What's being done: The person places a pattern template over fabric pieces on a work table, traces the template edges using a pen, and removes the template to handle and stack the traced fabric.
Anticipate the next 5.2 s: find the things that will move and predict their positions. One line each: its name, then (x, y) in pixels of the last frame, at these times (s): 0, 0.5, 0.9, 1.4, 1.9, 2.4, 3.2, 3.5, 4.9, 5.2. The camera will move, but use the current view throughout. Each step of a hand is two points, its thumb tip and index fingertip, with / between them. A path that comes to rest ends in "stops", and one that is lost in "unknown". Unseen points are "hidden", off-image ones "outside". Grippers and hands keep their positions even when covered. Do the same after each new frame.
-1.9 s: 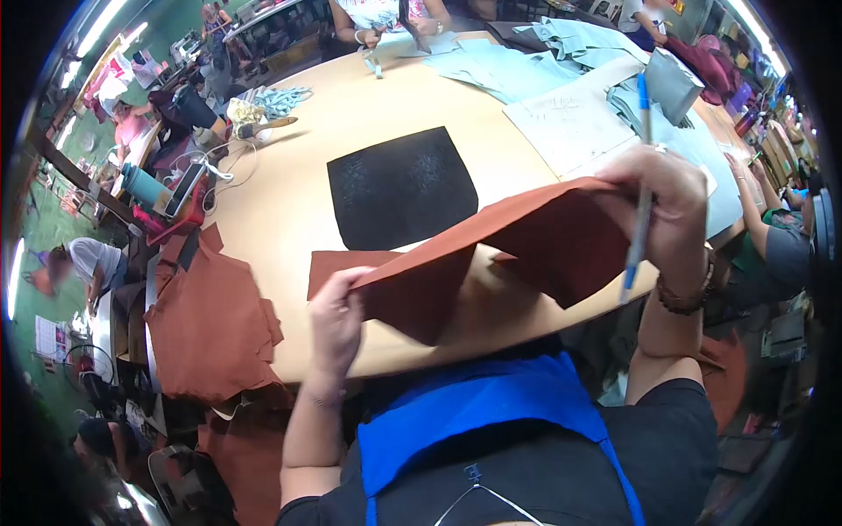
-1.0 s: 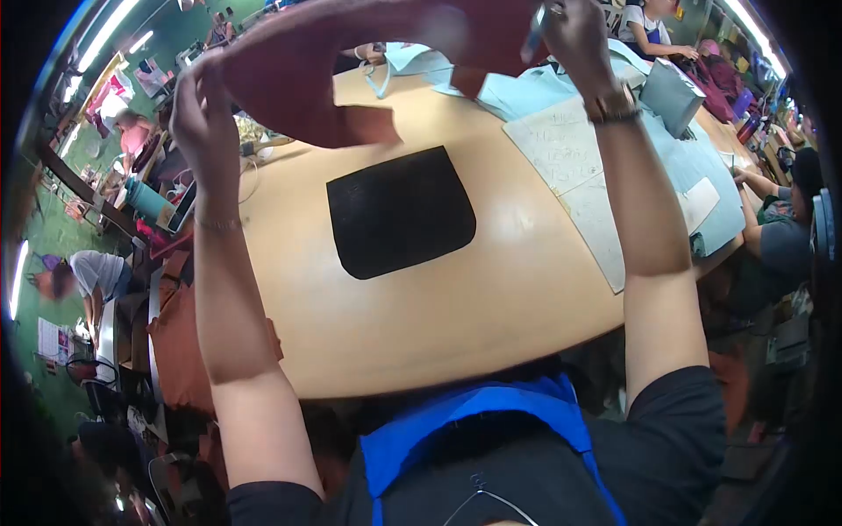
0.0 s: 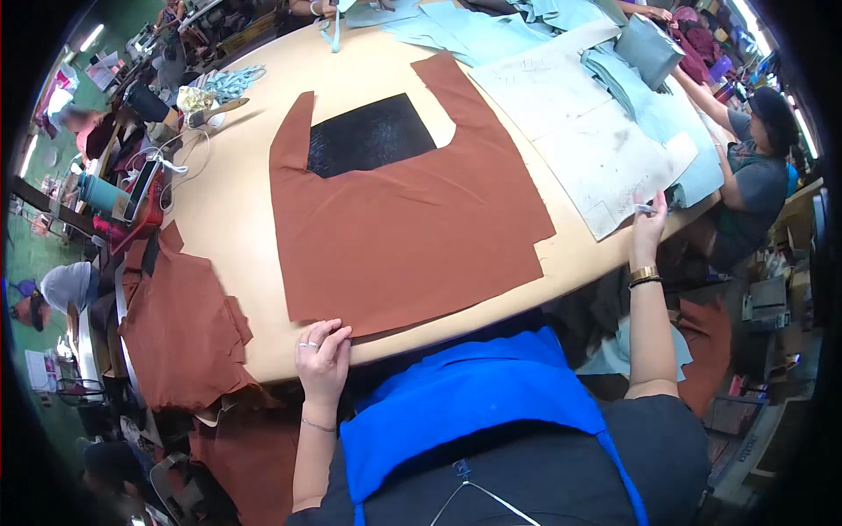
blue ballpoint pen: (643, 208) (683, 182) (753, 130) (591, 160) (544, 191) (541, 186) (546, 190) (552, 184) (426, 155) (425, 153)
grey-white pattern template: (588, 131) (589, 117) (430, 140) (412, 211) (412, 236) (410, 231) (412, 235) (411, 236) (419, 240) (422, 238)
rust-brown fabric piece: (408, 237) (308, 118) stops
left hand: (349, 339)/(347, 332) (345, 341)/(340, 340) (338, 196)/(342, 178) (293, 257)/(279, 241) (301, 273)/(284, 256) (303, 268)/(277, 246) (298, 265)/(278, 247) (301, 268)/(279, 251) (371, 204)/(361, 177) (360, 217)/(346, 193)
right hand: (635, 191)/(658, 187) (676, 129)/(677, 122) (692, 32)/(657, 12) (542, 153)/(536, 128) (511, 197)/(529, 164) (510, 196)/(530, 164) (528, 186)/(531, 170) (527, 184)/(529, 173) (398, 162)/(403, 162) (400, 160)/(402, 158)

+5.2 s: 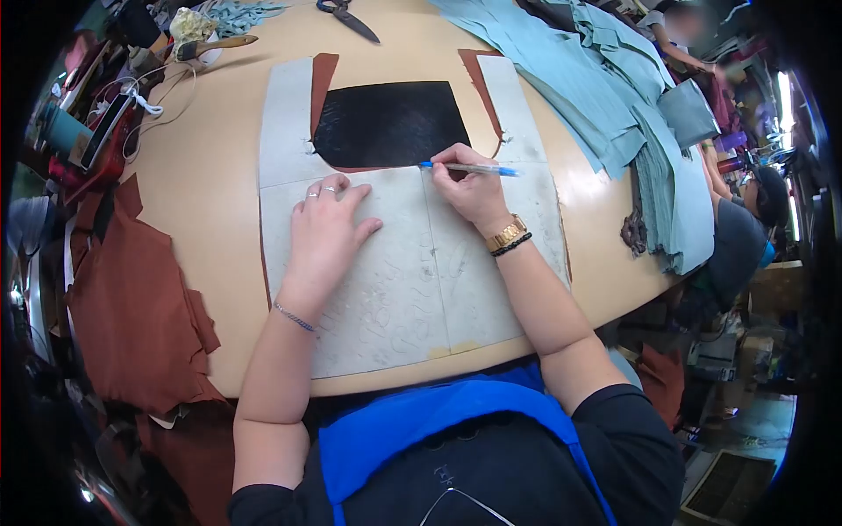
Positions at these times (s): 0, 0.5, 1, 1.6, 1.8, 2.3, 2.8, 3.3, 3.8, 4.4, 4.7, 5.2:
blue ballpoint pen: (468, 167) (370, 125) (358, 130) (555, 142) (550, 142) (543, 143) (578, 232) (617, 244) (662, 252) (546, 240) stops
grey-white pattern template: (428, 252) (427, 253) (427, 253) (427, 253) (427, 253) (427, 253) (427, 246) (438, 254) (603, 167) (617, 174) stops
rust-brown fabric piece: (322, 76) (322, 76) (322, 76) (322, 76) (322, 76) (322, 76) (322, 76) (322, 76) (398, 235) (219, 478) (241, 483) (241, 483)
left hand: (374, 225)/(362, 191) (372, 225)/(334, 178) (371, 226)/(331, 173) (371, 224)/(335, 176) (369, 224)/(335, 176) (369, 223)/(335, 175) (339, 209)/(289, 165) (317, 236)/(256, 211) (271, 249)/(260, 237) outside (170, 444)/(145, 439) (144, 381)/(119, 369)
right hand: (437, 166)/(439, 164) (334, 141)/(338, 142) (327, 148)/(330, 146) (526, 137)/(526, 137) (518, 139)/(519, 141) (514, 138)/(515, 140) (560, 213)/(562, 207) (586, 217)/(588, 197) (666, 231)/(682, 221) (524, 229)/(534, 198) stops

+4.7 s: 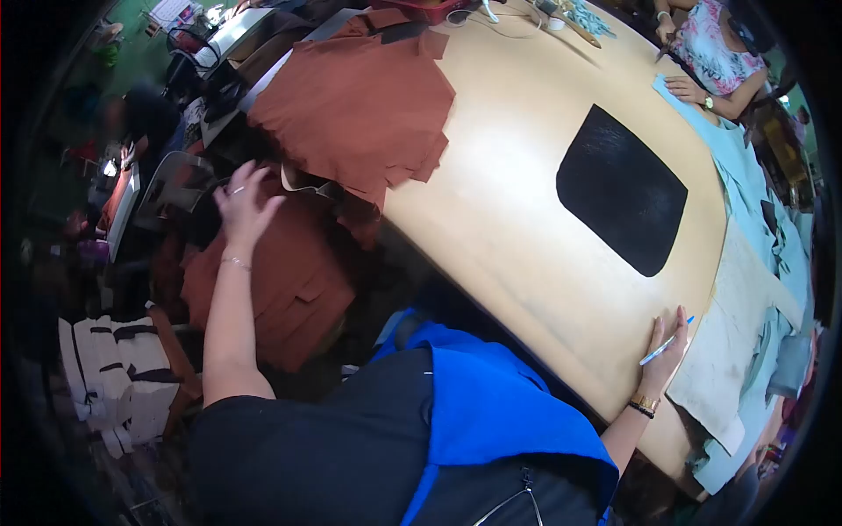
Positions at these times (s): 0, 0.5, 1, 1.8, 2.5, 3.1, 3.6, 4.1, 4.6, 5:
blue ballpoint pen: (666, 342) (666, 342) (668, 342) (713, 349) hidden (664, 350) (693, 429) (719, 422) (755, 410) (794, 389)
grey-white pattern template: (730, 335) (730, 335) (730, 335) (730, 335) (730, 335) (730, 335) (730, 335) (734, 343) (793, 325) (696, 290)
rust-brown fabric piece: (362, 108) (362, 108) (371, 90) (604, 233) (710, 85) (603, 223) (581, 265) (620, 112) stops
left hand: (278, 196)/(265, 171) (345, 136)/(334, 109) (325, 125)/(336, 117) (552, 214)/(582, 207) outside (530, 207)/(547, 213) (495, 266)/(515, 270) (496, 296)/(496, 276) (613, 207)/(622, 222) (617, 194)/(624, 194)
right hand: (662, 321)/(682, 308) (661, 324)/(680, 311) (667, 323)/(680, 314) (707, 335)/(718, 307) unknown

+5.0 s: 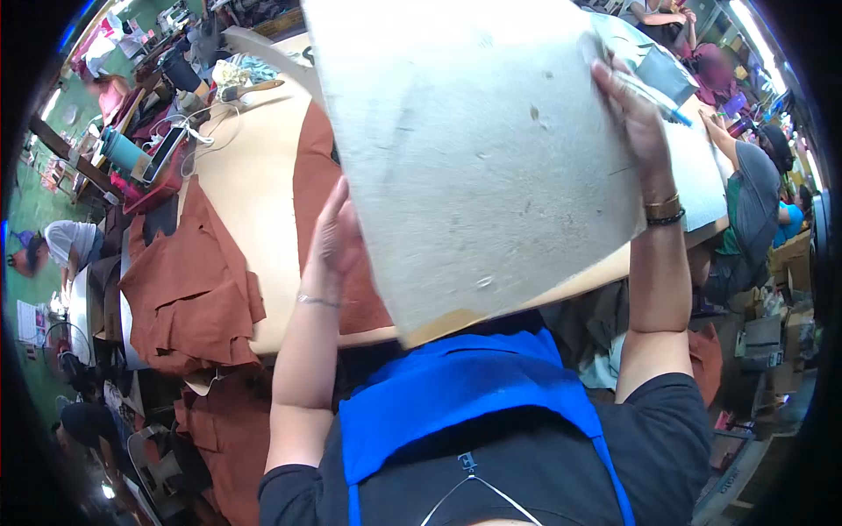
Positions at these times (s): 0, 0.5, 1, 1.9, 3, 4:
blue ballpoint pen: (647, 95) (557, 206) (551, 198) (561, 196) (466, 140) (432, 134)
grey-white pattern template: (480, 158) (430, 226) (429, 220) (419, 231) (427, 226) (427, 227)
left hand: (345, 183)/(362, 171) (316, 253)/(302, 239) (317, 246)/(296, 229) (314, 248)/(294, 230) (405, 190)/(400, 161) (383, 202)/(355, 175)
right hand: (600, 70)/(578, 48) (531, 204)/(547, 179) (523, 202)/(541, 181) (540, 195)/(543, 182) (442, 144)/(441, 140) (409, 137)/(408, 137)

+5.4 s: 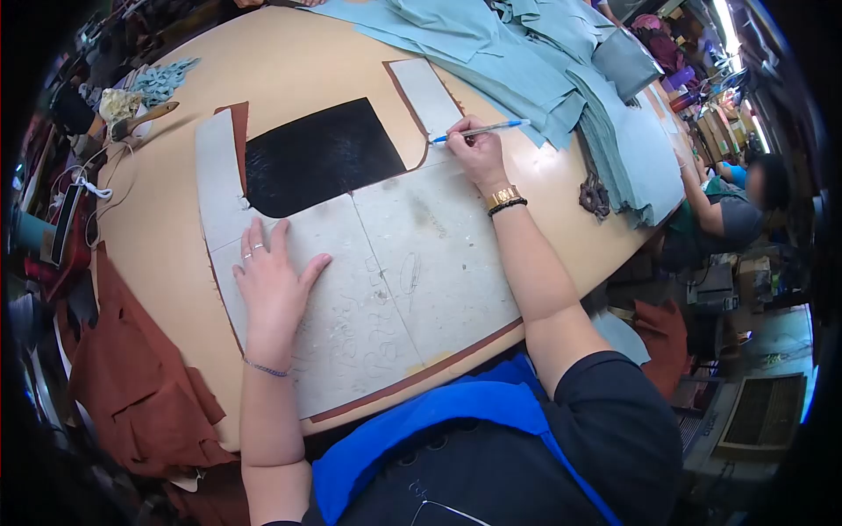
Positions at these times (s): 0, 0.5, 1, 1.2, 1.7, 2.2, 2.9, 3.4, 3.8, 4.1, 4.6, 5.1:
blue ballpoint pen: (479, 130) (472, 134) (532, 202) (535, 221) (646, 230) (546, 213) (519, 222) (514, 229) (536, 232) (481, 323) (453, 343) (571, 126)
grey-white pattern template: (379, 270) (379, 270) (379, 270) (380, 273) (455, 190) (574, 143) stops
rust-brown fabric piece: (239, 125) (239, 125) (239, 125) (239, 125) (239, 125) (219, 379) outside stops
rust-brown fabric piece: (138, 388) (138, 388) (138, 388) (138, 388) (138, 388) (138, 388) (138, 388) (156, 370) (370, 282) (371, 277) (370, 274) (351, 269)
left hand: (322, 258)/(281, 224) (321, 259)/(281, 225) (293, 277)/(249, 240) (279, 317)/(222, 286) (260, 304)/(208, 294) (134, 434)/(132, 427) outside (200, 333)/(196, 326) (392, 408)/(373, 379) (395, 400)/(380, 386) (375, 394)/(354, 396) (131, 257)/(143, 248)
right hand: (449, 133)/(449, 135) (444, 137)/(445, 140) (511, 189)/(509, 186) (508, 215)/(509, 199) (618, 191)/(612, 182) (531, 198)/(529, 173) (498, 212)/(496, 191) (493, 222)/(496, 197) (508, 221)/(515, 198) (465, 354)/(453, 317) (447, 338)/(427, 331) (517, 136)/(516, 124)

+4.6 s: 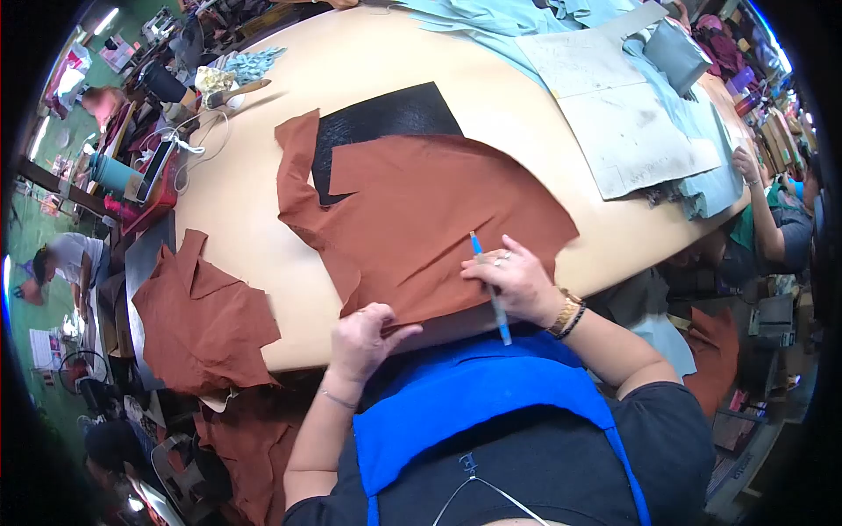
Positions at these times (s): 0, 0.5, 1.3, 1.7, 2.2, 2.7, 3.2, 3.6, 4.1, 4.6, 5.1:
blue ballpoint pen: (491, 288) (577, 81) (553, 204) (583, 245) (545, 242) (543, 256) (540, 250) (545, 256) hidden hidden hidden
grey-white pattern template: (618, 121) (618, 121) (618, 121) (618, 121) (618, 121) (618, 121) (618, 121) (618, 121) (611, 114) (618, 88) (594, 55)
rust-brown fabric piece: (428, 226) (410, 214) (440, 174) (469, 231) (468, 221) (440, 217) (438, 217) (429, 241) (423, 246) (429, 246) (431, 238)
left hand: (410, 320)/(390, 316) (227, 171)/(238, 167) (331, 260)/(342, 238) (340, 266)/(337, 258) (411, 113)/(402, 115) (296, 182)/(288, 182) (342, 226)/(324, 225) (325, 298)/(318, 305) (295, 214)/(277, 198) (288, 150)/(284, 144) (332, 128)/(309, 104)
right hand: (487, 284)/(468, 272) (530, 90)/(532, 83) (546, 198)/(538, 189) (556, 255)/(564, 233) (522, 256)/(525, 229) (520, 270)/(524, 242) (518, 262)/(521, 235) (525, 272)/(526, 241) (649, 168)/(662, 178) (678, 110)/(680, 106) outside

